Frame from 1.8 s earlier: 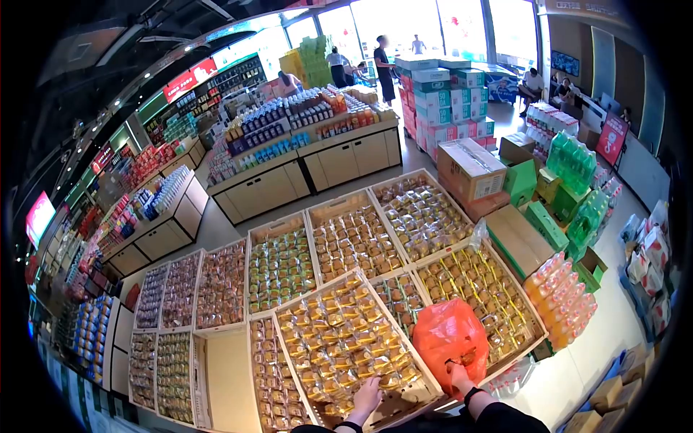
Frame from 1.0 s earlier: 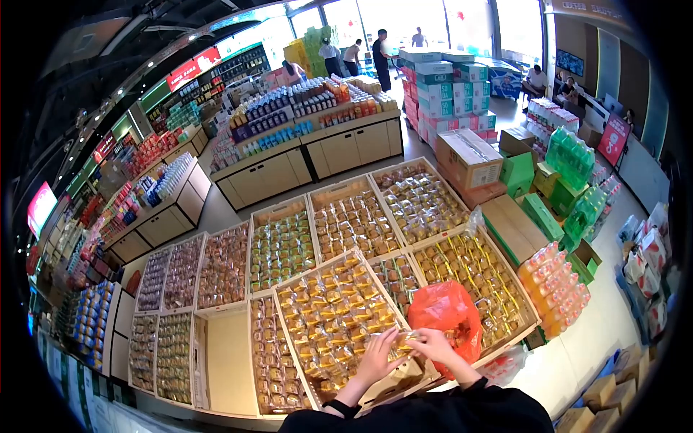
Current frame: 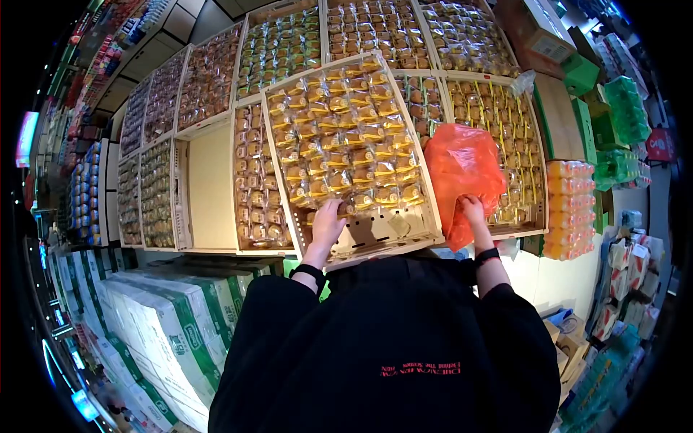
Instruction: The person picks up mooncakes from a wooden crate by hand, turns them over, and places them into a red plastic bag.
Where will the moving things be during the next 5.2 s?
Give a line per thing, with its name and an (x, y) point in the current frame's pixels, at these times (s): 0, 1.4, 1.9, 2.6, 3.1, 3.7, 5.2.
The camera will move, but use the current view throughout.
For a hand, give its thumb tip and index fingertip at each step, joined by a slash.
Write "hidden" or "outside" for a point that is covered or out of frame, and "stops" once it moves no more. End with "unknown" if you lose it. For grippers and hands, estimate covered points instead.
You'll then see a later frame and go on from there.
yellow wrapped mooncake: (358, 202) (391, 199) (391, 199) (391, 199) hidden hidden hidden
yellow wrapped mooncake: hidden (468, 210) (382, 229) (319, 213) hidden hidden hidden
left hand: (345, 216)/(341, 200) (384, 206)/(383, 183) (368, 234)/(382, 214) (323, 224)/(318, 209) (325, 225)/(318, 207) (325, 228)/(314, 212) (410, 224)/(430, 193)
right hand: (462, 194)/(461, 192) (486, 202)/(484, 208) (382, 200)/(385, 207) (463, 209)/(455, 209) (457, 193)/(455, 193) (456, 190)/(458, 186) (438, 206)/(438, 201)

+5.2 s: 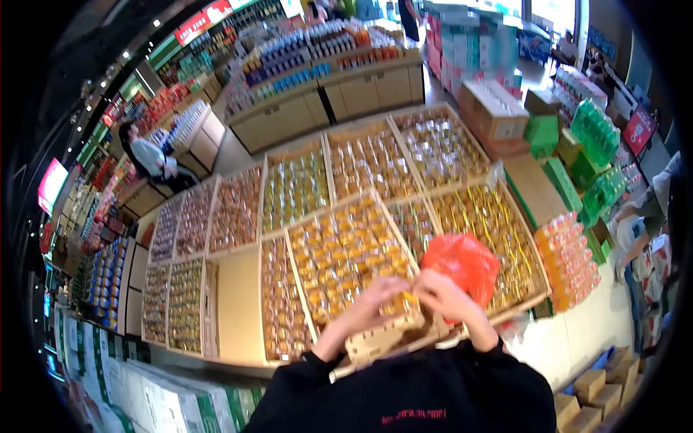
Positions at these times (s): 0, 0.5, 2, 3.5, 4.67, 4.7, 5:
yellow wrapped mooncake: (409, 294) (389, 294) (332, 333) hidden hidden hidden hidden
yellow wrapped mooncake: hidden hidden hidden hidden (381, 296) (376, 297) (360, 312)
left hand: (401, 310)/(408, 284) (381, 309)/(377, 286) (330, 327)/(333, 330) (354, 343)/(344, 321) (376, 319)/(365, 290) (371, 318)/(360, 290) (349, 331)/(339, 307)
right hand: (417, 292)/(417, 289) (403, 287)/(403, 271) (446, 292)/(445, 288) (450, 290)/(453, 287) (393, 289)/(391, 289) (389, 289)/(387, 290) (370, 303)/(378, 307)

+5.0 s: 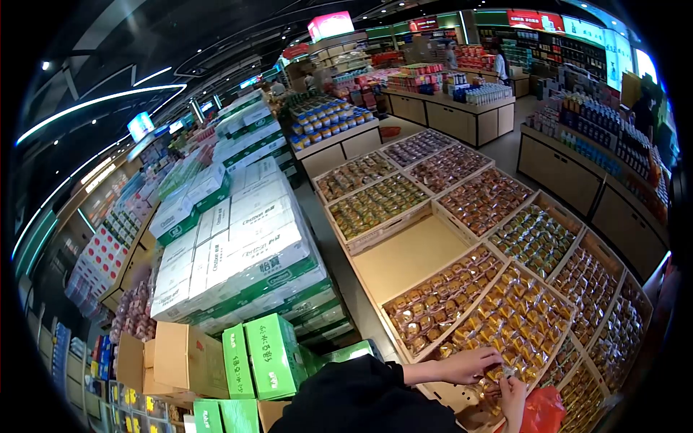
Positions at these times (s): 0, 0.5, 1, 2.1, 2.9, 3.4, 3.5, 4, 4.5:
yellow wrapped mooncake: (497, 373) (469, 314) (471, 325) (446, 348) hidden hidden hidden hidden hidden
yellow wrapped mooncake: hidden hidden hidden hidden hidden outside (559, 422) (540, 381) (525, 375)
left hand: (481, 376)/(503, 357) (459, 323)/(466, 297) (460, 331)/(469, 314) (438, 348)/(450, 340) (446, 358)/(461, 343) (498, 379)/(516, 364) (510, 387)/(530, 374) (522, 390)/(549, 373) (514, 375)/(523, 359)
right hand: (503, 375)/(501, 383) (518, 385)/(514, 383) (518, 414)/(515, 410) outside outside/(513, 432) outside (551, 427)/(574, 415) (543, 388)/(559, 371) (528, 386)/(534, 380)

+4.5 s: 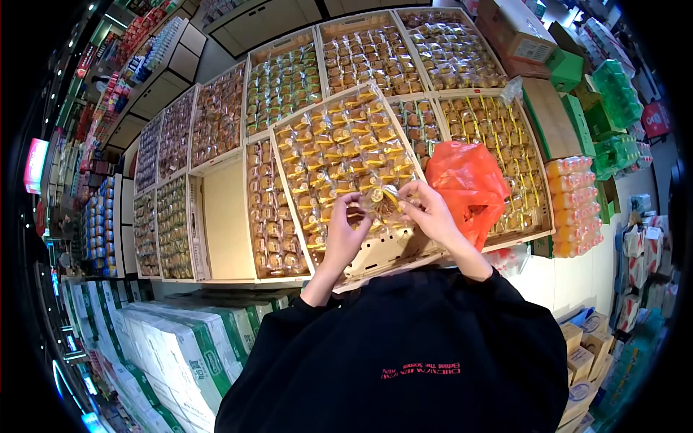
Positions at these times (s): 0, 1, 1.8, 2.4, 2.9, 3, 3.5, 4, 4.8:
yellow wrapped mooncake: (382, 199) (345, 229) (340, 235) (340, 235) (339, 236) (339, 235) (339, 235) hidden hidden
yellow wrapped mooncake: hidden hidden hidden hidden hidden hidden (466, 229) (421, 230) (382, 211)
yellow wrapped mooncake: hidden hidden hidden hidden hidden hidden hidden (443, 249) (422, 225)
left hand: (373, 212)/(361, 192) (345, 241)/(341, 223) (338, 243)/(338, 232) (341, 243)/(337, 225) (339, 245)/(336, 228) (339, 245)/(336, 228) (338, 241)/(335, 227) (404, 231)/(408, 213) (381, 224)/(370, 203)
right hand: (400, 203)/(398, 191) (476, 229)/(476, 224) (451, 197)/(452, 193) (451, 214)/(452, 210) (448, 218)/(451, 211) (449, 216)/(453, 207) (473, 222)/(473, 222) (442, 234)/(439, 226) (433, 210)/(423, 195)

